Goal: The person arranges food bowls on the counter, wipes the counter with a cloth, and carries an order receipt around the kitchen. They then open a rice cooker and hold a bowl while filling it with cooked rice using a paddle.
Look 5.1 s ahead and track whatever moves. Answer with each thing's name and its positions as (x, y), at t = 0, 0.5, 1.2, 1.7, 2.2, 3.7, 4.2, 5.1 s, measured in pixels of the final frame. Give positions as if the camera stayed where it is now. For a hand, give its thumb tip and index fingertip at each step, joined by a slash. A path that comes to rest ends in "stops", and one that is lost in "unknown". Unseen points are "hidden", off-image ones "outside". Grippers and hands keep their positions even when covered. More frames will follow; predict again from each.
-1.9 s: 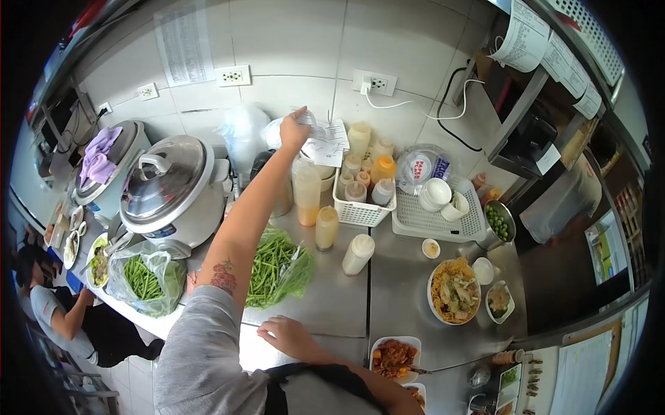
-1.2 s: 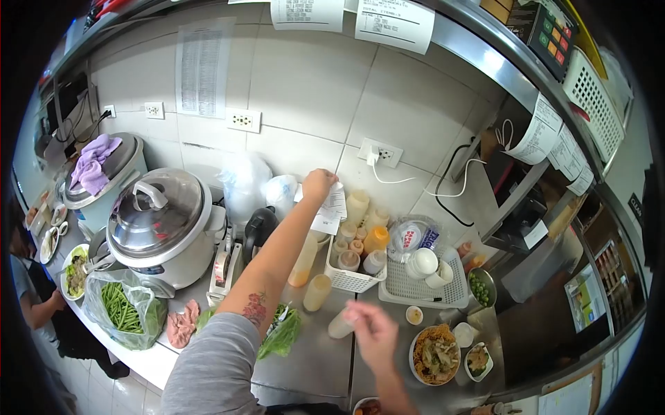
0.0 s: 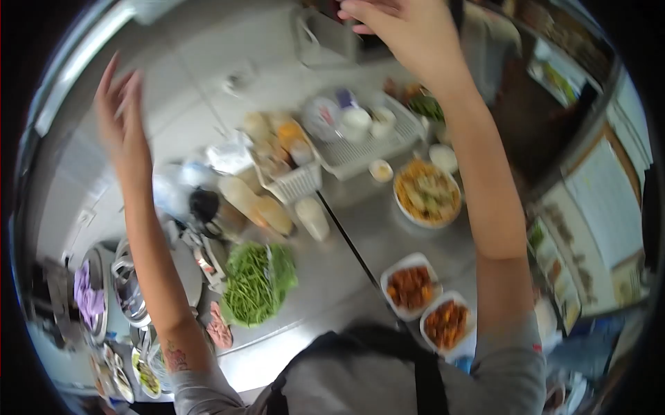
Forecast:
white square bowl of orange stir-fry with spoon: (410, 286) (410, 286) (414, 280) (471, 259) stops
white square bowl of orange stir-fry: (448, 324) (448, 324) (449, 324) (443, 314) (443, 296) stops
blue cloth: (463, 364) (463, 364) (463, 364) (463, 364) (461, 360) (398, 363) (368, 325) (501, 302)
left hand: (136, 81)/(123, 61) (279, 301)/(285, 289) (394, 267)/(395, 266) (452, 247)/(451, 247) (362, 290)/(359, 274) (376, 373)/(387, 372) (366, 336)/(370, 324) (498, 317)/(509, 306)
right hand: (352, 6)/outside (298, 339)/(287, 323) (452, 346)/(463, 342) (446, 337)/(456, 324) (465, 360)/(475, 346) (399, 381)/(401, 380) (447, 381)/(454, 375) (488, 408)/(494, 408)

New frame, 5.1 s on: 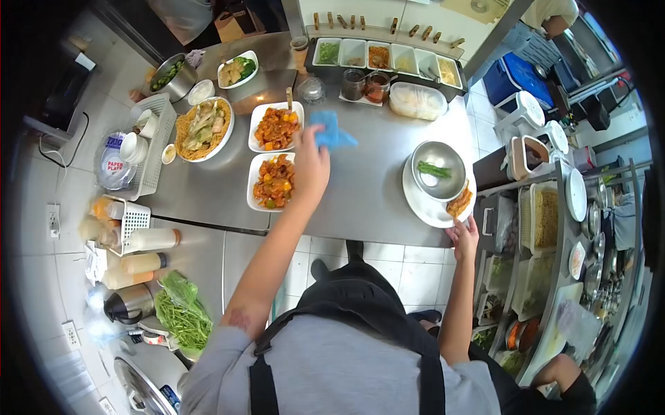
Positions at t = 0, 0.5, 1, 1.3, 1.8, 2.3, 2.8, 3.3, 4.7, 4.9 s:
blue cloth: (330, 131) (376, 160) (267, 273) (218, 282) (182, 264) (315, 272) (202, 277) (205, 271) (213, 269) (216, 267)
white plate carrying a steel bowl and fried food: (439, 187) (433, 184) (406, 161) (399, 157) stops
left hand: (324, 147)/(320, 129) (363, 173)/(378, 172) (260, 290)/(263, 282) (230, 301)/(223, 290) (187, 275)/(180, 274) (301, 268)/(302, 260) (209, 319)/(206, 307) (219, 321)/(213, 313) (232, 286)/(230, 282) (233, 286)/(230, 282)
right hand: (455, 220)/(466, 213) (463, 205)/(469, 193) (441, 162)/(440, 146) (441, 145)/(441, 132) (410, 106)/(404, 92) (307, 271)/(299, 259) (213, 293)/(206, 276) (226, 295)/(209, 284) (229, 267)/(222, 260) (230, 259)/(223, 253)

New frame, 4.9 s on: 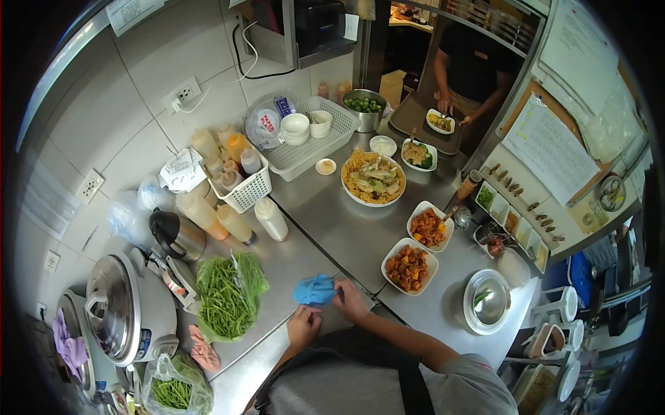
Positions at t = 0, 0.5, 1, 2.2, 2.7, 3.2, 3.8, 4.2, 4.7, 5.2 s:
white square bowl of brown stew: (441, 121) (441, 121) (441, 121) (441, 121) (441, 121) (321, 254) (305, 274) (344, 244) (354, 234) (357, 235)
left hand: (318, 315)/(319, 312) (316, 316)/(317, 313) (316, 316)/(316, 312) (318, 315)/(317, 313) (302, 279)/(302, 271) (285, 255)/(283, 257) (277, 286)/(278, 282) (314, 257)/(317, 258) (328, 243)/(331, 247) (335, 241)/(328, 236)

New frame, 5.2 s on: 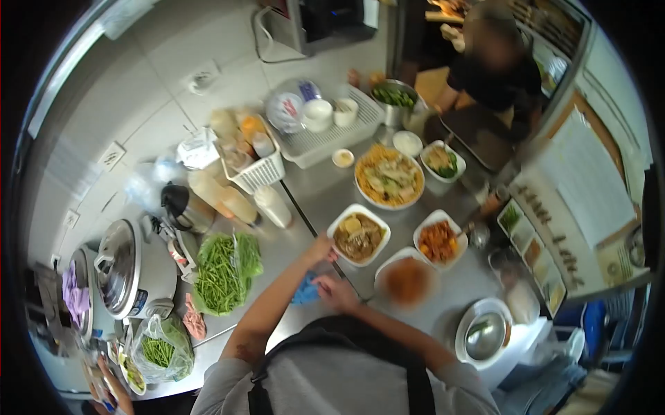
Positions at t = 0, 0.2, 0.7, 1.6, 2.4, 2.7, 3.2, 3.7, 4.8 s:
long order receipt: outside outside outside outside outside outside (260, 281) (268, 283) (265, 277)
white square bowl of orange stir-fry: (407, 280) (407, 280) (407, 280) (416, 289) (416, 309) (416, 309) (416, 309) hidden hidden
blue cloth: (306, 290) (306, 290) (311, 291) (307, 282) (293, 299) (257, 316) (257, 314) (253, 318) (248, 322)
white square bowl of brown stew: (359, 236) (362, 233) (362, 233) (377, 252) (389, 263) (389, 263) (389, 263) (389, 263) hidden
left hand: (335, 237)/(331, 231) (329, 247)/(319, 231) (308, 293)/(305, 285) (351, 250)/(353, 239) (278, 311)/(279, 305) (252, 326)/(250, 323) (259, 320)/(250, 323) (247, 327)/(242, 325) (260, 339)/(250, 334)
right hand: (319, 289)/(316, 281) (320, 291)/(317, 282) (321, 285)/(319, 273) (443, 292)/(441, 291) (363, 155)/(367, 164) outside (290, 288)/(283, 284) (290, 280)/(276, 275) (283, 294)/(272, 284)

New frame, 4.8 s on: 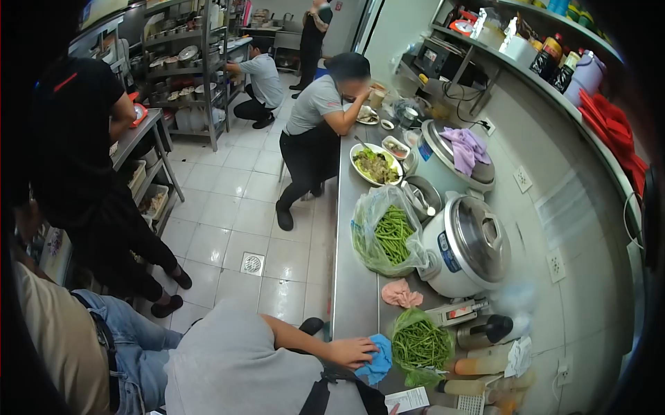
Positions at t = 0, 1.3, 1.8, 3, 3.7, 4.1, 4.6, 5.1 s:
long order receipt: (407, 399) (405, 401) (406, 399) (404, 400) (402, 400) (403, 399) (394, 410) (242, 223)
left hand: (361, 367)/(370, 360) (363, 367)/(367, 359) (358, 365)/(367, 358) (358, 363)/(366, 358) (358, 365)/(379, 360) (357, 364)/(377, 361) (356, 364)/(372, 348) (247, 229)/(263, 233)
right hand: (387, 408)/(400, 404) (376, 407)/(386, 403) (380, 403)/(394, 401) (376, 408)/(386, 406) (383, 412)/(387, 405) (382, 407)/(386, 404) (382, 410)/(398, 405) (241, 266)/(259, 249)

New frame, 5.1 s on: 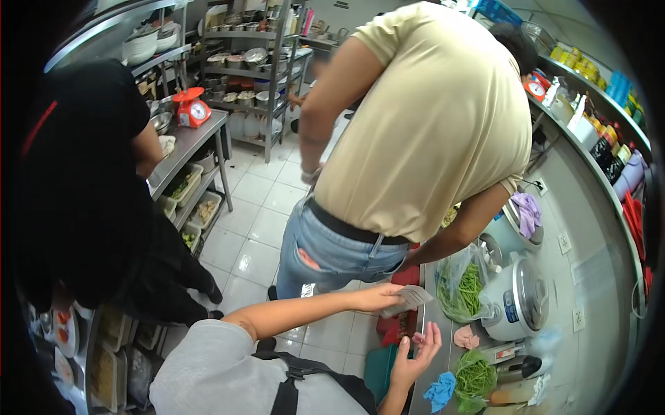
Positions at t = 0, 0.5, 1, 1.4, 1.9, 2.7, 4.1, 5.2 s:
long order receipt: (408, 300) (403, 319) (424, 269) (435, 273) (410, 268) (342, 269) (284, 132) (307, 97)
left hand: (404, 301)/(415, 304) (402, 316)/(404, 318) (426, 270)/(423, 274) (436, 274)/(430, 276) (411, 269)/(406, 273) (344, 264)/(336, 269) (283, 128)/(278, 130) (307, 96)/(306, 100)
right hand: (408, 338)/(427, 325) (430, 341)/(435, 332) (422, 358)/(419, 357) (451, 300)/(451, 291) (429, 290)/(429, 282) (363, 286)/(364, 282) (300, 155)/(298, 158) (320, 92)/(320, 100)

